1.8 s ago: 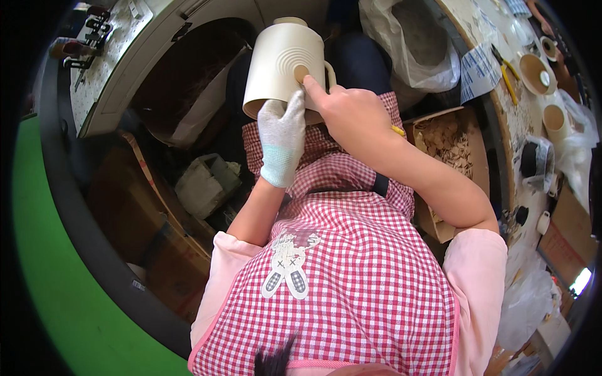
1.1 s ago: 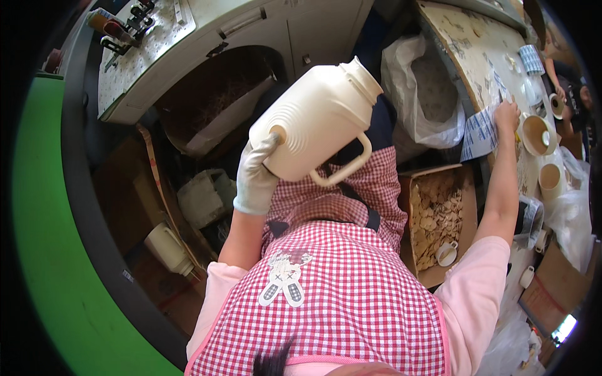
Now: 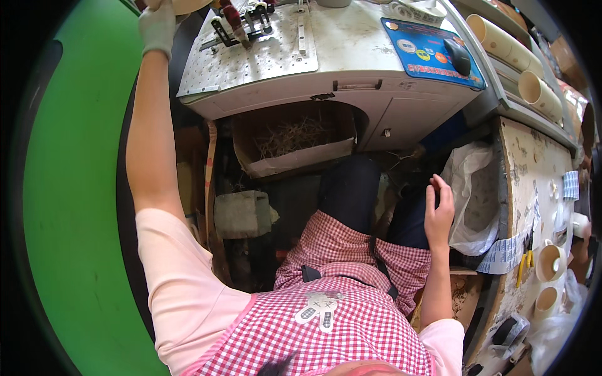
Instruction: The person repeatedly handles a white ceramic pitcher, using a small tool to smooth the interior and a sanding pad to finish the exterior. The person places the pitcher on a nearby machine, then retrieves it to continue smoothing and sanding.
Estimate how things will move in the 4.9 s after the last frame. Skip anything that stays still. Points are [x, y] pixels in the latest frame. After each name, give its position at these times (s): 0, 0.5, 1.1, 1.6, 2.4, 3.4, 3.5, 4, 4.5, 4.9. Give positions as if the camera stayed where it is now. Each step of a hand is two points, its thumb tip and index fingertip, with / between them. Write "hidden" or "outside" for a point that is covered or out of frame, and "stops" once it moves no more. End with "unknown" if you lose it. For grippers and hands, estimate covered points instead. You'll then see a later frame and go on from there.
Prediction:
white pitcher: [185, 5] [216, 7] [221, 6] [226, 4] stops
white pitcher: [188, 241] [188, 241] [188, 241] [192, 233] [408, 256] [330, 199] [330, 201] [321, 234] [311, 234] [320, 227]
yellow and black handled knife: hidden hidden hidden hidden hidden [510, 235] [493, 236] [384, 247] [378, 270] [373, 284]
white branched plastic sprue: hidden hidden [196, 276] [266, 247] [385, 188] [294, 206] [296, 207] [301, 218] [353, 251] [336, 272]
left hand: outside/[162, 8] [191, 2]/[192, 6] [196, 128]/[190, 118] [189, 198]/[195, 201] [341, 245]/[340, 208] [335, 226]/[325, 202] [337, 228]/[327, 203] [324, 261]/[316, 238] [356, 268]/[353, 250] [346, 269]/[346, 259]
right hand: [432, 186]/[436, 176] [426, 193]/[429, 184] [427, 198]/[429, 188] [419, 211]/[420, 206] [399, 252]/[410, 205] [524, 221]/[523, 212] [508, 219]/[508, 208] [387, 261]/[383, 245] [365, 241]/[376, 237] [359, 264]/[366, 291]

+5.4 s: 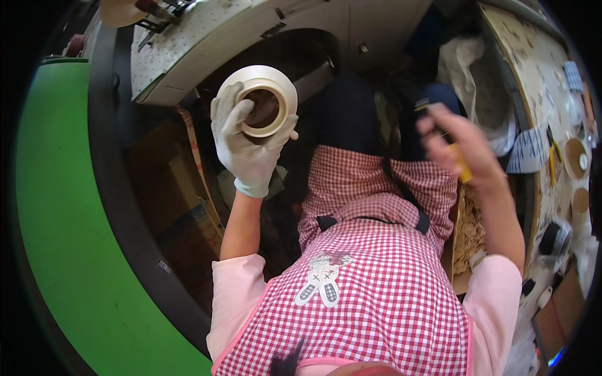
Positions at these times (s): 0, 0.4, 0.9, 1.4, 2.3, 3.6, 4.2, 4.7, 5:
white pitcher: [122, 10] [122, 10] [122, 10] [122, 10] [122, 10] [122, 10] [122, 10] [122, 10] outside
white pitcher: [261, 103] [248, 101] [295, 139] [290, 142] [320, 120] [354, 162] [403, 109] [401, 110] [393, 117]
yellow and black handled knife: [446, 139] [548, 102] [548, 107] stops
left hand: [296, 117]/[251, 100] [248, 109]/[226, 120] [294, 135]/[267, 145] [267, 146]/[254, 148] [303, 121]/[264, 88] [385, 196]/[369, 132] [306, 118]/[324, 112] [363, 131]/[382, 108] [358, 141]/[377, 116]
right hand: [442, 110]/[427, 133] [547, 109]/[551, 114] outside outside/[397, 9] [478, 94]/[484, 98] [375, 183]/[364, 171] [487, 75]/[469, 81] outside outside

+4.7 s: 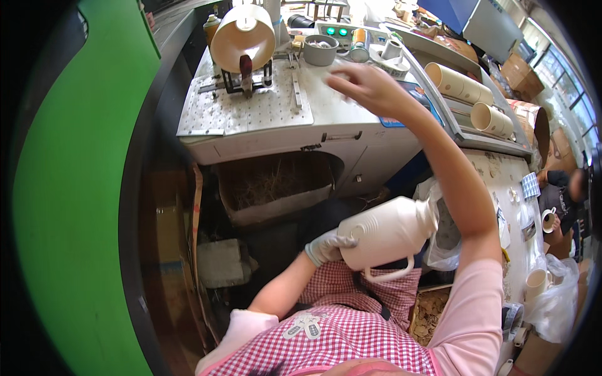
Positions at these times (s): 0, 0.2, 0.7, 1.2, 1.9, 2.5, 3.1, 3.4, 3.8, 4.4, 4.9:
white pitcher: [243, 38] [243, 38] [453, 65] [454, 92] [453, 93] hidden hidden hidden hidden hidden hidden
white pitcher: [386, 233] [376, 237] [377, 245] [383, 242] [388, 234] [390, 236] [365, 227] [370, 234] [369, 241] stops
left hand: [356, 245]/[371, 230] [348, 251]/[363, 236] [343, 256]/[357, 241] [354, 253]/[362, 247] [367, 248]/[371, 243] [367, 246]/[366, 245] [335, 231]/[338, 220] [341, 247]/[346, 236] [345, 245]/[352, 240] [365, 259]/[367, 248] [367, 262]/[367, 250]
right hand: [331, 81]/[337, 81] [260, 37]/[273, 40] [463, 65]/[457, 64] [472, 83]/[468, 84] [461, 83]/[465, 78] [460, 84]/[463, 78] [458, 276]/[453, 278] [426, 306]/[429, 305] [429, 300]/[432, 299] [386, 261]/[387, 249] [380, 265]/[385, 254]

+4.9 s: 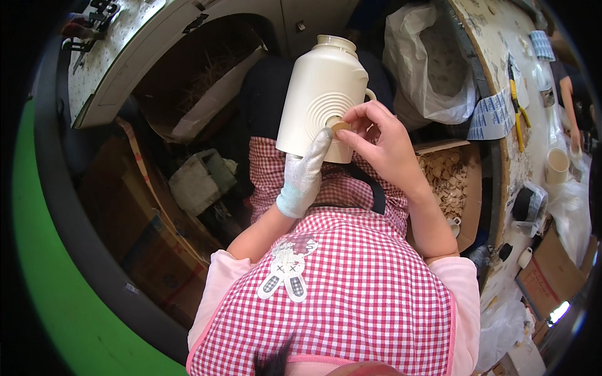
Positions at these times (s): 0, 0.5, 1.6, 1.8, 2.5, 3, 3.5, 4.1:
white pitcher: [323, 102] [326, 101] [319, 104] [325, 104] [313, 95] [306, 93] [301, 98] [337, 111]
yellow and black handled knife: [511, 72] [511, 72] hidden hidden [510, 67] [432, 118] [433, 135] [433, 162]
round tan disc: [340, 129] [342, 126] [323, 133] [325, 134] [295, 110] [310, 100] [312, 104] [314, 140]
left hand: [322, 134]/[322, 114] [318, 134]/[321, 114] [311, 138]/[310, 121] [307, 149]/[316, 125] [294, 116]/[294, 98] [294, 115]/[298, 97] [298, 120]/[301, 106] [302, 148]/[310, 130]
right hand: [342, 134]/[345, 116] [348, 123]/[349, 118] [331, 129]/[362, 116] [329, 129]/[362, 115] [507, 71]/[507, 62] [418, 93]/[399, 73] [352, 137]/[321, 106] [438, 67]/[417, 49]

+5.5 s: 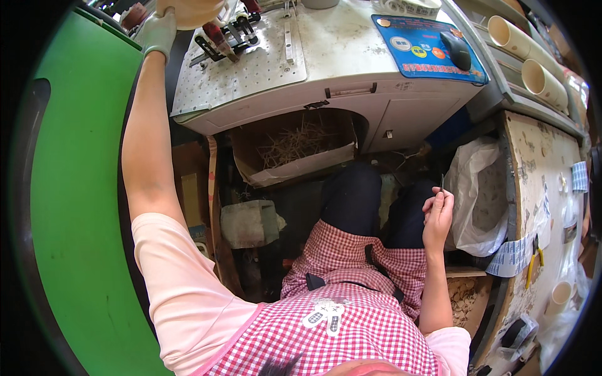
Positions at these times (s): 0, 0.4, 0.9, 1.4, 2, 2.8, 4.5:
white pitcher: [191, 11] [202, 18] hidden hidden [203, 13] stops
white pitcher: hidden [193, 262] [193, 262] [198, 255] [188, 235] [389, 278] [300, 193]
yellow and black handled knife: [441, 191] [440, 190] [432, 242] [379, 284] [505, 271] [431, 225] [445, 236]
white branched plastic sprue: hidden hidden hidden hidden [181, 183] [377, 255] hidden
left hand: [173, 7]/[164, 14] [178, 14]/[177, 19] [184, 115]/[170, 105] [193, 242]/[194, 238] [195, 241]/[190, 237] [361, 279]/[373, 248] [315, 184]/[287, 165]
right hand: [440, 193]/[433, 190] [439, 194]/[432, 190] [443, 217]/[436, 209] [378, 261]/[372, 250] [508, 255]/[508, 243] [426, 225]/[417, 218] [455, 216]/[436, 234]

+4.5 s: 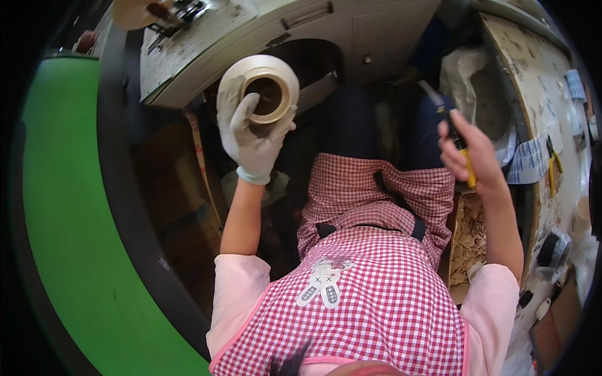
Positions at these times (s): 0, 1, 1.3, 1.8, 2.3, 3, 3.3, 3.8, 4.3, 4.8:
white pitcher: [139, 11] [139, 11] [139, 11] [139, 11] [139, 11] [139, 11] [139, 11] [139, 11] outside hidden
white pitcher: [262, 91] [325, 110] [342, 97] [368, 197] [350, 199] [360, 158] [361, 160] [367, 141] [374, 144] [397, 142]
yellow and black handled knife: [454, 133] [550, 144] [550, 144] [550, 144] [550, 144] [550, 144] [550, 144] hidden hidden hidden
translucent white ring: hidden hidden hidden [489, 114] [348, 173] hidden hidden hidden hidden hidden
left hand: [294, 109]/[255, 92] [250, 112]/[243, 106] [281, 119]/[267, 115] [347, 183]/[284, 128] [375, 201]/[333, 136] [381, 199]/[353, 135] [386, 200]/[358, 128] [336, 137]/[352, 121] [349, 175]/[371, 148] [348, 177]/[372, 154]
right hand: [458, 111]/[444, 135] [474, 116]/[473, 114] [487, 126]/[491, 128] [484, 122]/[479, 115] [374, 197]/[349, 176] [362, 184]/[359, 172] [373, 203]/[375, 189] [455, 81]/[456, 70] outside unknown

